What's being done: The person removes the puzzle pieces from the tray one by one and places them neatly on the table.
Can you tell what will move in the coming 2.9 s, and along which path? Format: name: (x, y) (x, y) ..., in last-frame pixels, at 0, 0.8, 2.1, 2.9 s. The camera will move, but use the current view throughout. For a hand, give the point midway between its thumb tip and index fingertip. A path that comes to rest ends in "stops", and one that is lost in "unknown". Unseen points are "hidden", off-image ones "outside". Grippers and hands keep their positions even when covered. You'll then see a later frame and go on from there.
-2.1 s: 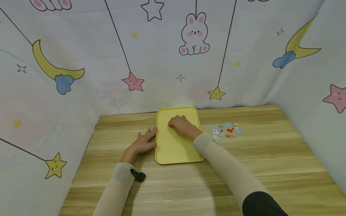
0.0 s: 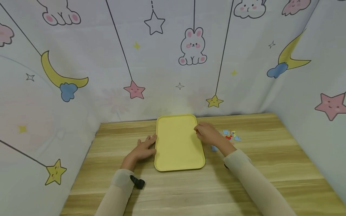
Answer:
small orange puzzle piece: (197, 131) (212, 132) (219, 146) (219, 147)
right hand: (192, 131) (208, 135) (214, 147) (216, 146)

